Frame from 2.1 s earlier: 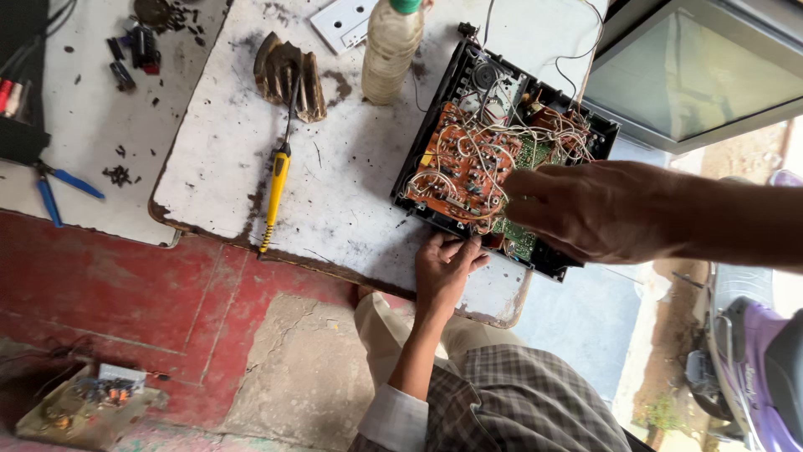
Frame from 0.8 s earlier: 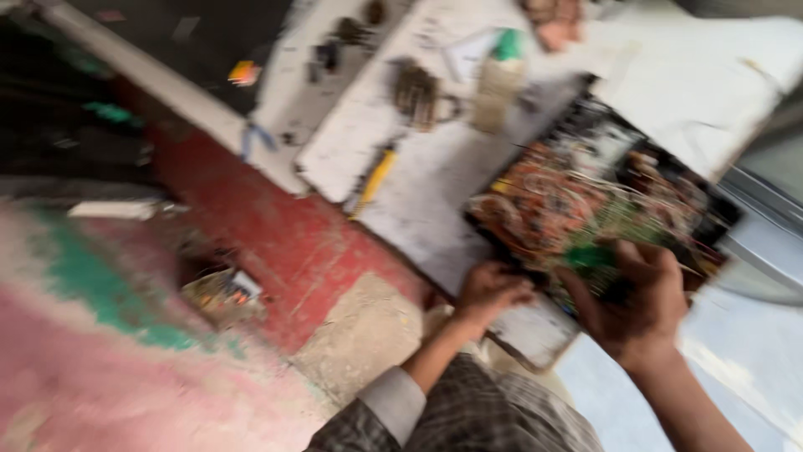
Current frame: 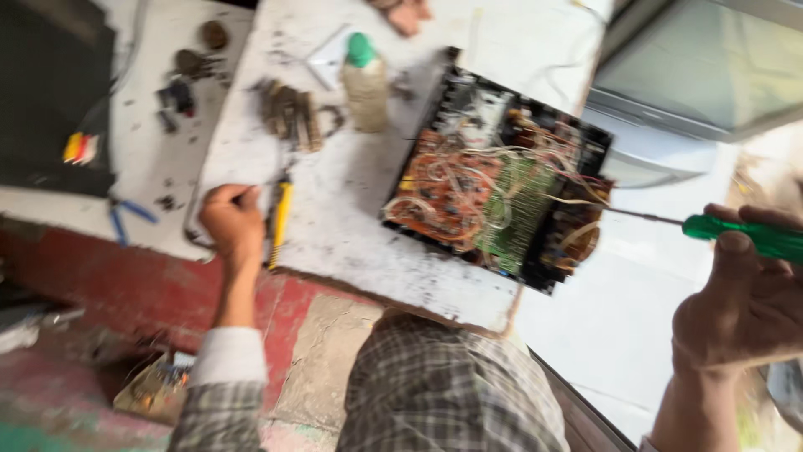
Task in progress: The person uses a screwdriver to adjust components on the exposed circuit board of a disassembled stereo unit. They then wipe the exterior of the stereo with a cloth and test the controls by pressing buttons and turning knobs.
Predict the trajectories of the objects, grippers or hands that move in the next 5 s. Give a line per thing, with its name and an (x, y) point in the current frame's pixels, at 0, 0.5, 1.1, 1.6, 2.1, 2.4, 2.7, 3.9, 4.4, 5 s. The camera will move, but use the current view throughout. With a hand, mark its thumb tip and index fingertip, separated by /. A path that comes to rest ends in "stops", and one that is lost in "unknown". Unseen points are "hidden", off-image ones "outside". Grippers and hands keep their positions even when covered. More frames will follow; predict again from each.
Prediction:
green-handled screwdriver: (703, 227) (731, 296) (725, 278) (701, 296) (703, 296) (735, 289) (778, 285) outside outside (765, 351)
small dark screw: hidden hidden (572, 275) (576, 289) (581, 279) (613, 265) (632, 262) (722, 248) (670, 282) (636, 273)
left hand: (256, 189)/(249, 192) (482, 244)/(486, 236) (565, 276)/(570, 269) (568, 287)/(570, 283) (576, 285)/(576, 267) (569, 298)/(564, 283) (552, 281)/(567, 249) (572, 229)/(563, 226) (565, 228)/(550, 219) (574, 225)/(560, 210)
right hand: (739, 239)/(736, 229) (748, 300)/outside (721, 278)/outside (702, 297)/outside (705, 297)/(792, 291) (738, 286)/outside (786, 287)/outside outside outside (797, 364)/outside

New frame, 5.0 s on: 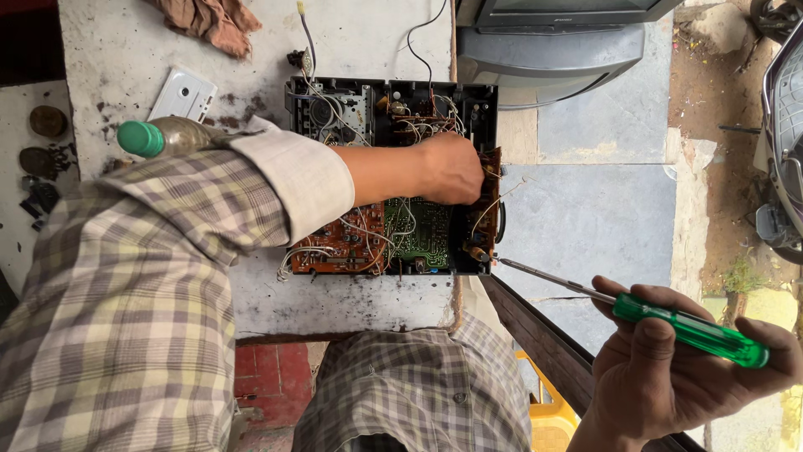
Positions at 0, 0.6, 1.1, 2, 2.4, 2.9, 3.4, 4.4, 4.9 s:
green-handled screwdriver: (627, 308) (581, 310) (577, 307) (535, 237) (488, 200) (467, 192) (462, 198) (469, 211) (469, 219)
small dark screw: (497, 259) (461, 268) (459, 266) (454, 196) hidden hidden hidden hidden hidden
left hand: (453, 187)/(432, 179) (455, 181)/(435, 178) (451, 185)/(431, 176) (445, 172)/(439, 179) (331, 176)/(354, 159) (315, 216)/(338, 202) (280, 320)/(302, 309) (384, 292)/(396, 287) (424, 268)/(428, 266)
right hand: (654, 319)/(725, 330) (600, 308)/(667, 328) (591, 306)/(660, 317) (541, 242)/(596, 247) (486, 205)/(521, 188) (467, 197)/(493, 177) (483, 198)/(496, 171) (489, 211)/(517, 210) (492, 206)/(523, 225)

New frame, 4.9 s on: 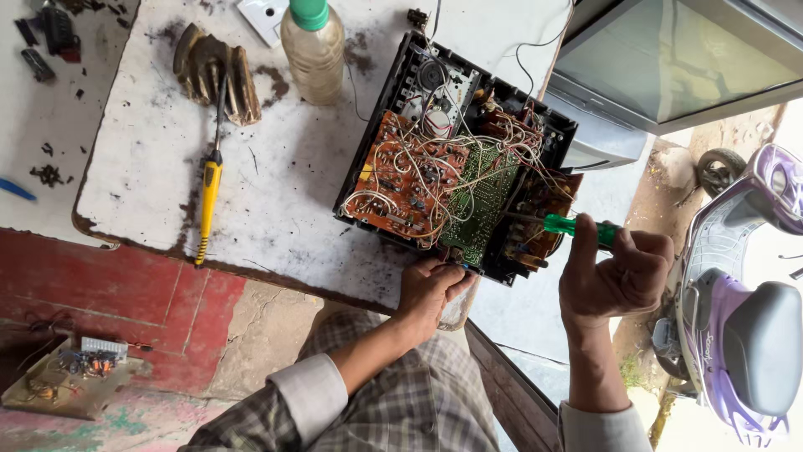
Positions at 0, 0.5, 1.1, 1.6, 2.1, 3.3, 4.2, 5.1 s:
green-handled screwdriver: (562, 225) (559, 233) (532, 217) (535, 216) (535, 223) (535, 214) (534, 212) (552, 160)
left hand: (461, 268)/(462, 269) (469, 268)/(467, 264) (472, 271)/(452, 246) (465, 266)/(452, 252) (461, 264)/(451, 245) (460, 264)/(448, 249) (466, 265)/(449, 245) (372, 259)/(373, 258)
right hand: (591, 218)/(614, 242) (587, 235)/(596, 256) (544, 233)/(540, 217) (545, 220)/(551, 229) (555, 238)/(563, 236) (530, 209)/(521, 218) (509, 226)/(537, 206) (551, 156)/(562, 140)

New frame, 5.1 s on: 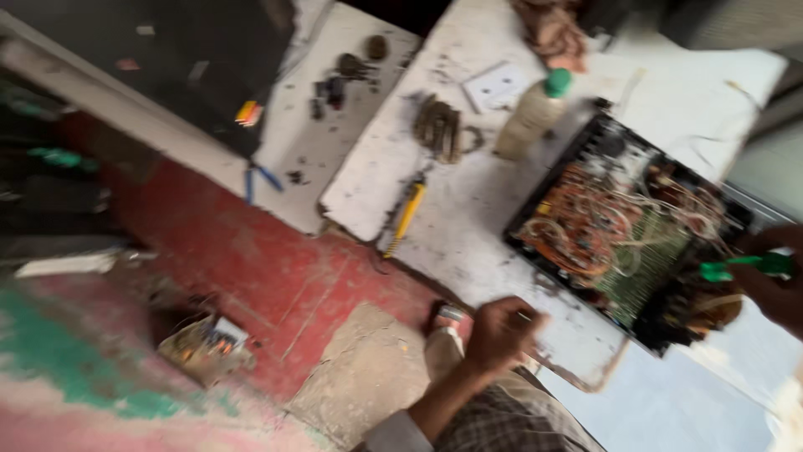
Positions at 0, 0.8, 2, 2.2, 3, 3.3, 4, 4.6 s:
green-handled screwdriver: (728, 269) outside outside outside (704, 272) (692, 270) stops
left hand: (541, 314)/(537, 315) (415, 209)/(416, 211) (652, 314)/(649, 307) (655, 311)/(652, 301) (614, 335)/(604, 323) (616, 337)/(606, 325) (605, 338)/(595, 329) (602, 336)/(593, 328)
right hand: (729, 264)/(740, 253) outside outside outside (699, 270)/(747, 264) (691, 269)/(733, 261) (693, 267)/(726, 258) (689, 269)/(723, 260)

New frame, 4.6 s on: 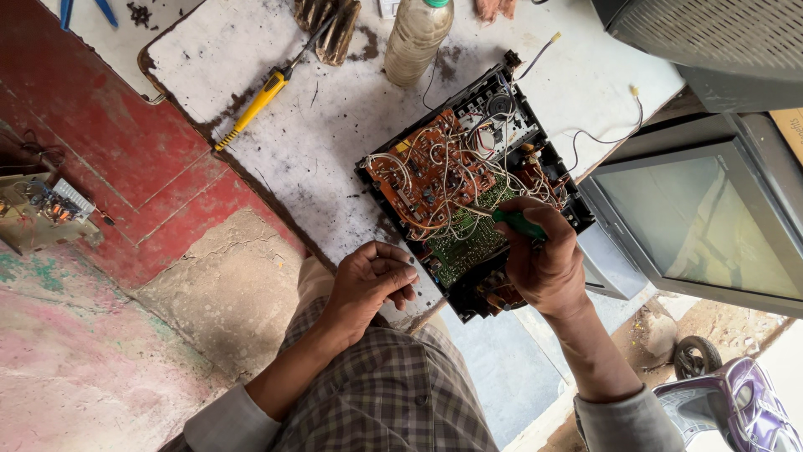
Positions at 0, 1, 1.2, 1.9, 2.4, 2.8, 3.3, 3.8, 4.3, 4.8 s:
green-handled screwdriver: (503, 217) (497, 210) (496, 214) (491, 217) (482, 208) (480, 192) (484, 186) (473, 166) (485, 170) (483, 162)
left hand: (409, 271)/(406, 261) (418, 271)/(405, 244) (417, 262)/(410, 245) (422, 268)/(419, 254) (420, 263)/(416, 251) (416, 255)/(416, 244) (412, 249)/(411, 240) stops
right hand: (509, 222)/(532, 212) (495, 214)/(543, 187) (522, 220)/(543, 206) (506, 219)/(520, 237) (500, 205)/(526, 228) (500, 199)/(514, 212) (506, 186)/(520, 204) (480, 178)/(502, 189) (498, 172)/(519, 195) (485, 173)/(503, 190)

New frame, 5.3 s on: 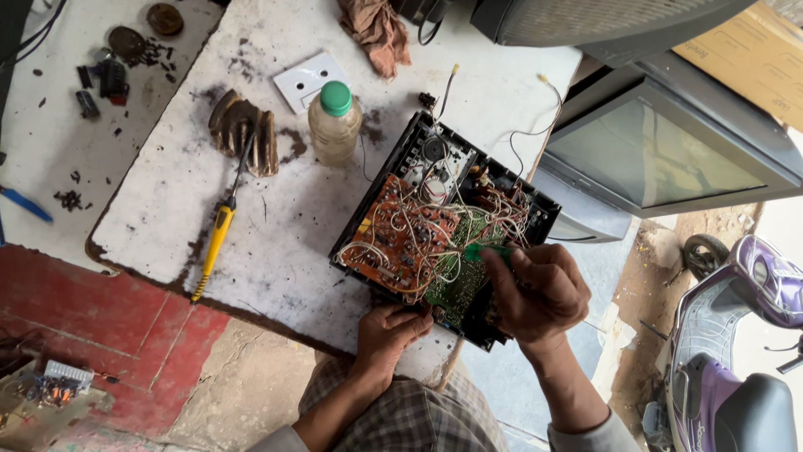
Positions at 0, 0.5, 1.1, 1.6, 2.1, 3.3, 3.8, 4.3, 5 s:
green-handled screwdriver: (477, 252) (481, 244) (486, 249) (482, 258) (479, 252) (469, 251) (463, 248) (494, 256) (415, 333)
left hand: (427, 319)/(423, 308) (427, 320)/(423, 308) (432, 322)/(428, 313) (430, 320)/(426, 310) (429, 318)/(425, 307) (414, 320)/(411, 310) (415, 322)/(416, 314) (406, 319)/(408, 312) (495, 197)/(504, 195)
right hand: (483, 255)/(507, 264) (492, 255)/(509, 261) (493, 259)/(512, 263) (490, 254)/(515, 272) (489, 264)/(510, 273) (480, 256)/(488, 243) (496, 266)/(503, 254) (488, 270)/(521, 270) (426, 365)/(436, 340)

